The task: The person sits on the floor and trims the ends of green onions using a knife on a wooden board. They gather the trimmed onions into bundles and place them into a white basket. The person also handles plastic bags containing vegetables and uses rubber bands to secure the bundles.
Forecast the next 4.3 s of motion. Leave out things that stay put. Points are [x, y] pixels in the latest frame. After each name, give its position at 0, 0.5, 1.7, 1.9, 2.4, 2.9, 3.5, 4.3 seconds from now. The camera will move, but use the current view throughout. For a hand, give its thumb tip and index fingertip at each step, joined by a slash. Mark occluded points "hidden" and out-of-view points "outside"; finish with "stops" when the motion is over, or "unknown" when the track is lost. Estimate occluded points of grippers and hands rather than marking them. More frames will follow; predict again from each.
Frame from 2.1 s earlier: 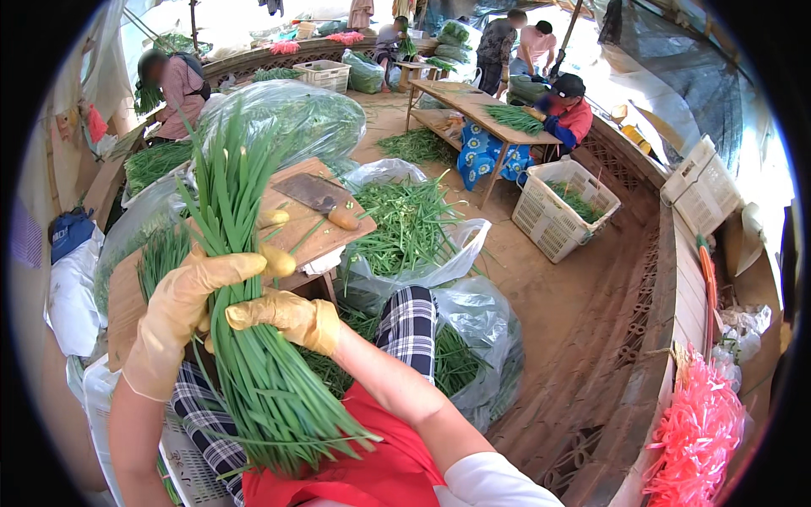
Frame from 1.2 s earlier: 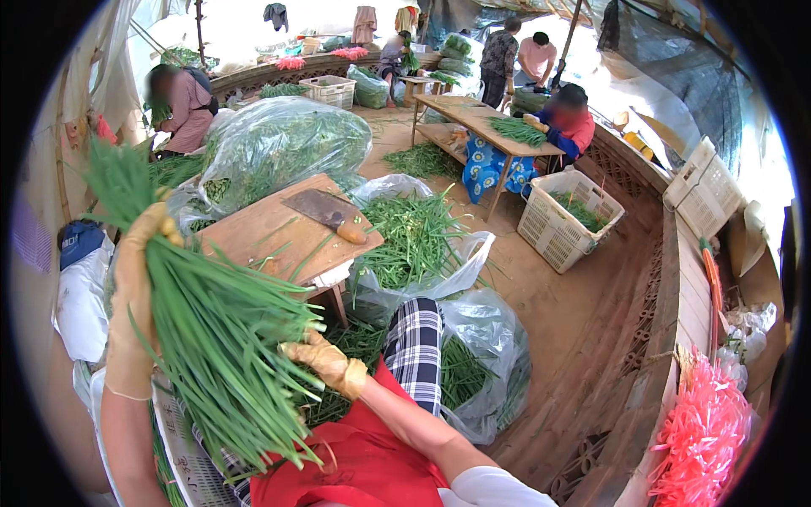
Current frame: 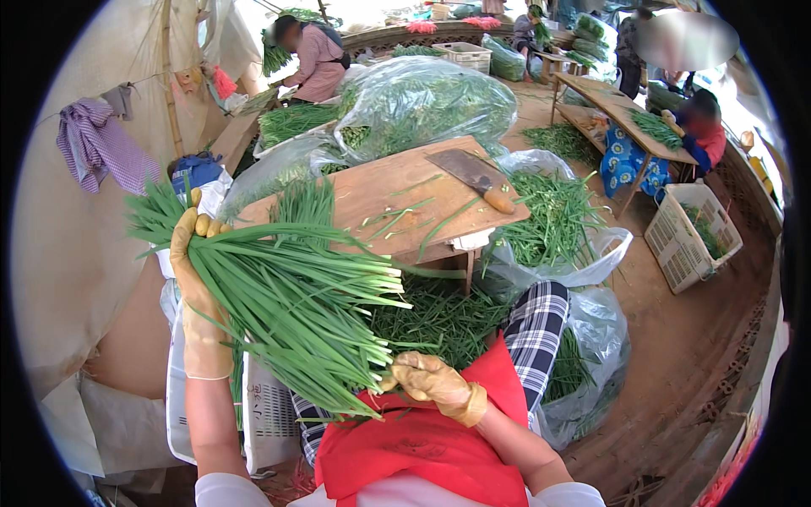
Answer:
large bunch of green onions: [272, 289] [264, 257] [266, 248] [275, 249] [263, 270] [266, 276] stops
left hand: [190, 208]/[198, 190] [175, 195]/[183, 175] [181, 177]/[187, 159] [214, 171]/[218, 151] [174, 196]/[186, 164] [171, 191]/[183, 155] [179, 188]/[184, 183] [181, 191]/[181, 205]
right hand: [399, 367]/[391, 372] [338, 380]/[315, 383] [369, 263]/[369, 254] [374, 276]/[376, 273] [450, 291]/[445, 277] [394, 312]/[380, 289] [384, 301]/[365, 292] [361, 300]/[349, 301]

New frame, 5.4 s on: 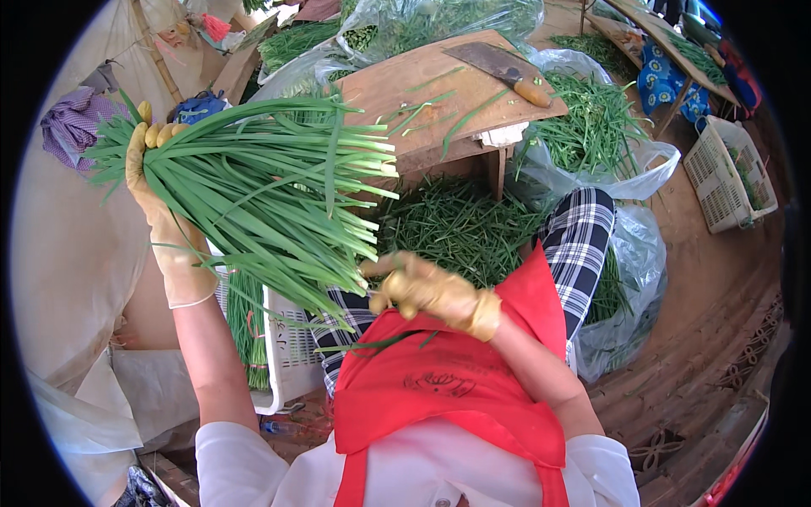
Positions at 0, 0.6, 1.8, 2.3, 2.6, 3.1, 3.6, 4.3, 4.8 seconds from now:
large bunch of green onions: [247, 188] [263, 175] [302, 182] [327, 176] [322, 183] [258, 193] [238, 234] [212, 290] [219, 283]
loose green onion scraps: [421, 112] [421, 112] [421, 112] [421, 112] [421, 112] [421, 112] [421, 112] [421, 112] [456, 134]
left hand: [141, 132]/[146, 137] [157, 122]/[160, 94] [189, 105]/[201, 119] [210, 104]/[222, 126] [188, 115]/[200, 127] [144, 142]/[148, 111] [115, 192]/[119, 148] [117, 266]/[114, 238] [113, 236]/[111, 216]
right hand: [389, 274]/[373, 278] [362, 243]/[353, 234] [459, 274]/[453, 285] [496, 218]/[488, 260] [513, 213]/[507, 242] [462, 249]/[454, 247] [470, 229]/[466, 224] [438, 108]/[402, 89] [475, 126]/[459, 115]

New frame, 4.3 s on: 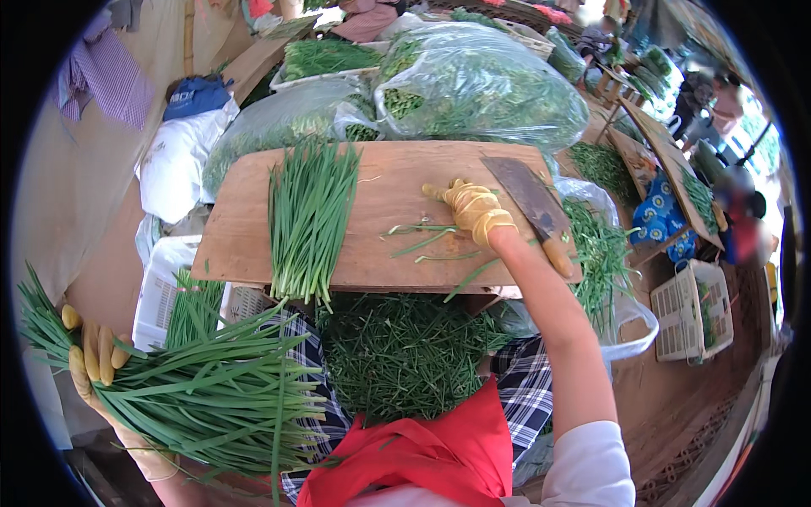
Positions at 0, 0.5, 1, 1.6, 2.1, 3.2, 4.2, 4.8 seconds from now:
large bunch of green onions: [184, 390] [201, 396] [249, 370] [272, 365] [283, 380] [429, 245] [435, 228] [435, 228]
loose green onion scraps: [431, 241] [473, 280] [610, 211] hidden hidden hidden hidden hidden
left hand: [76, 355]/[69, 309] [73, 342]/[67, 309] [134, 270]/[152, 196] [141, 269]/[167, 178] [164, 283]/[189, 194] [419, 181]/[394, 146] [386, 312]/[413, 320] [492, 296]/[516, 272]
right hand: [456, 224]/[428, 190] [491, 270]/[480, 253] [601, 220]/[592, 215] [443, 348]/[450, 339] [408, 361]/[397, 356] [517, 285]/[503, 270] [494, 254]/[491, 257] [611, 248]/[584, 251]

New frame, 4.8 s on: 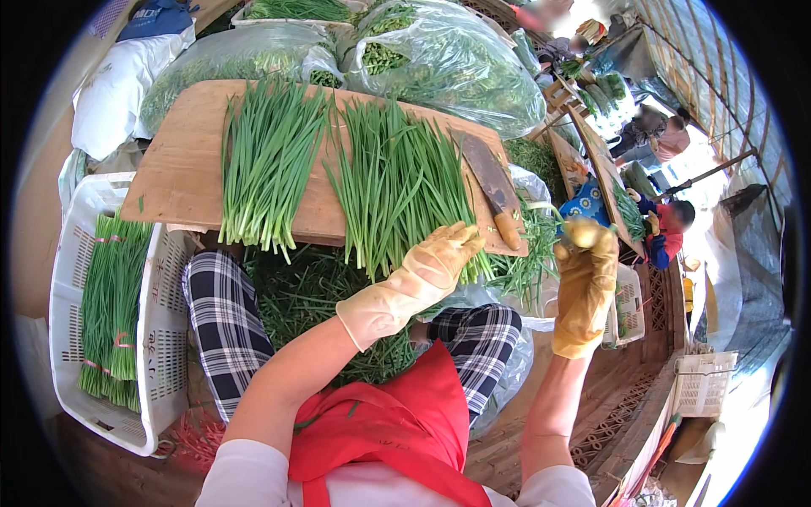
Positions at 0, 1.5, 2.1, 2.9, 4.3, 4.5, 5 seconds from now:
left hand: [456, 261]/[482, 241] [384, 240]/[385, 201] [369, 238]/[395, 206] [434, 228]/[429, 206] [426, 242]/[459, 231] [426, 242]/[455, 230] [415, 251]/[443, 242]
right hand: [594, 229]/[569, 228] [482, 256]/[458, 247] [405, 179]/[414, 179] [487, 159]/[482, 165] [437, 357]/[436, 354] [469, 330]/[463, 321] [470, 233]/[474, 235]

